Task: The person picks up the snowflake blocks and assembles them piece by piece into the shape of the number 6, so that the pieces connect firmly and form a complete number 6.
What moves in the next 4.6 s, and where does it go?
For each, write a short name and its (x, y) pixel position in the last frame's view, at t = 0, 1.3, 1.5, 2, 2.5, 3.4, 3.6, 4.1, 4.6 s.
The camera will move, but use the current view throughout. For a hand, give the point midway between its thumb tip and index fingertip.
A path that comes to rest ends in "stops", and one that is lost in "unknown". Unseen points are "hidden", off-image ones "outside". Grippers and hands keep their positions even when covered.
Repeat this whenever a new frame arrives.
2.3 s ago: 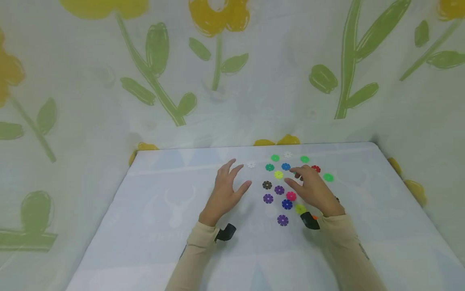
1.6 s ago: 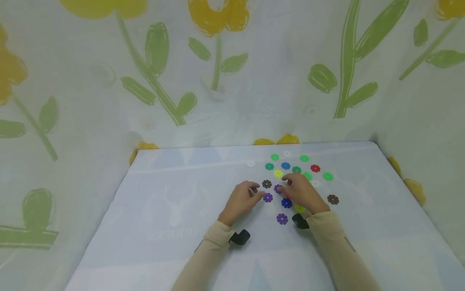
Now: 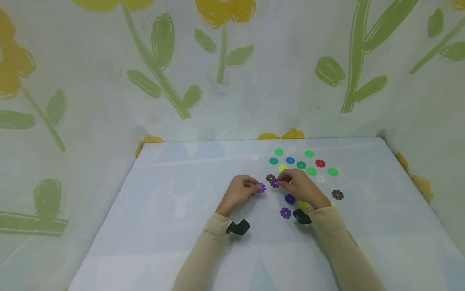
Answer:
purple snowflake block: (262, 188) (251, 185) (252, 184) (251, 185) (253, 187) (246, 193) stops
purple snowflake block: (275, 183) (257, 182) (258, 182) (256, 182) (257, 183) (253, 186) stops
left hand: (259, 187) (250, 182) (250, 183) (250, 183) (250, 186) stops
right hand: (276, 184) (259, 183) (260, 183) (258, 185) (258, 185) (267, 177) (286, 168) (296, 175) (297, 179)

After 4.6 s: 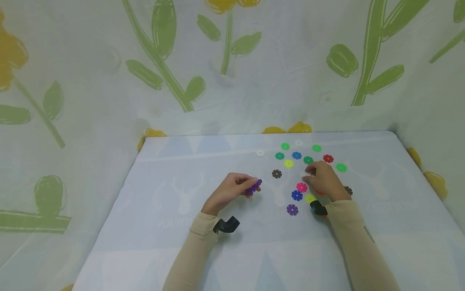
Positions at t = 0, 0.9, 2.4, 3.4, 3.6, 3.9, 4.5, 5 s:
purple snowflake block: (250, 190) (252, 190) (257, 195) (258, 202) (257, 201) (256, 201) (255, 201) (253, 199)
purple snowflake block: (258, 184) (259, 183) (262, 190) (258, 194) (257, 193) (256, 193) (254, 193) (253, 191)
white snowflake block: hidden (273, 174) (266, 183) (259, 185) (258, 184) (257, 184) stops
purple snowflake block: (292, 209) (292, 209) (292, 209) (292, 209) (292, 209) (292, 209) (283, 197) (264, 176)
right hand: (304, 175) (274, 171) (264, 180) (282, 185) (288, 195) (289, 208) (282, 199) (265, 177)

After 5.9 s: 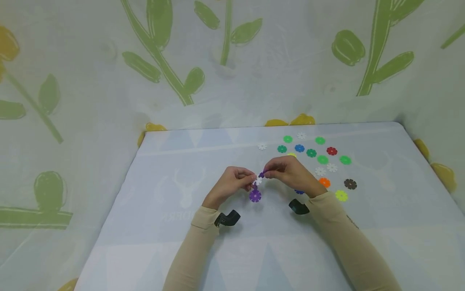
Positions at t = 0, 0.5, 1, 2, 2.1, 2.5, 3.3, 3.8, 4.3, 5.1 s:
brown snowflake block: (279, 167) (279, 167) (279, 167) (278, 173) (278, 172) (275, 167) (269, 167) (268, 169) (267, 171) (264, 173)
right hand: (262, 176) (261, 176) (280, 160) (277, 171) (277, 170) (275, 165) (269, 164) (266, 166) (265, 168) (262, 172)

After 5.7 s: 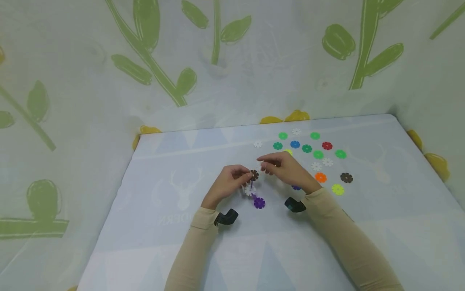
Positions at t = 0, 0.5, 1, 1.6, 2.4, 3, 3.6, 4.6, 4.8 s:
light green snowflake block: (318, 154) (318, 154) (318, 154) (318, 154) (316, 153) (273, 161) (261, 170) (257, 175) (257, 176)
right hand: (259, 163) (295, 148) (298, 155) (318, 152) (317, 155) (275, 161) (262, 171) (259, 177) (258, 178)

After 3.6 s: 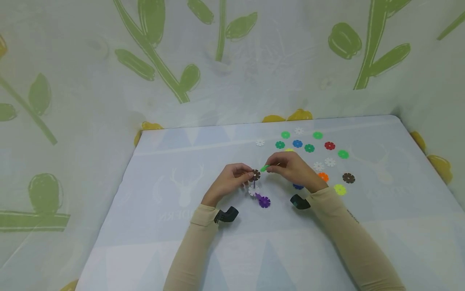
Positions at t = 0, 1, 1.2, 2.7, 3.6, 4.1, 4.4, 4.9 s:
white snowflake block: (253, 191) (253, 195) (252, 196) (249, 199) stops
purple snowflake block: (254, 184) (255, 188) (254, 189) (249, 192) stops
brown snowflake block: (256, 175) (257, 179) (257, 180) (252, 184) stops
light green snowflake block: (264, 168) (261, 173) (260, 174) hidden (256, 176) (256, 175) (256, 175) hidden
dark green snowflake block: (310, 148) (310, 148) (310, 148) (310, 148) (308, 151) (287, 151) (274, 157) (262, 167)
right hand: (265, 170) (262, 175) (261, 177) (310, 143) (308, 148) (287, 149) (273, 155) (261, 166)

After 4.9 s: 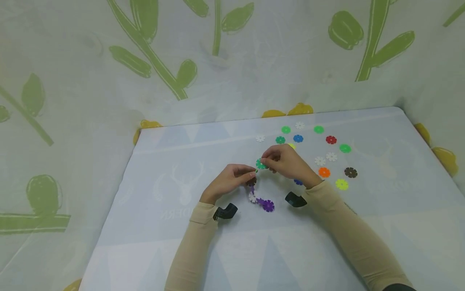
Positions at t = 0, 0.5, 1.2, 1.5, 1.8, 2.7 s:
dark green snowflake block: (261, 164) (260, 165) (259, 168) (259, 170) (258, 170) (251, 175)
right hand: (261, 162) (259, 163) (258, 166) (258, 168) (256, 169) (284, 140)

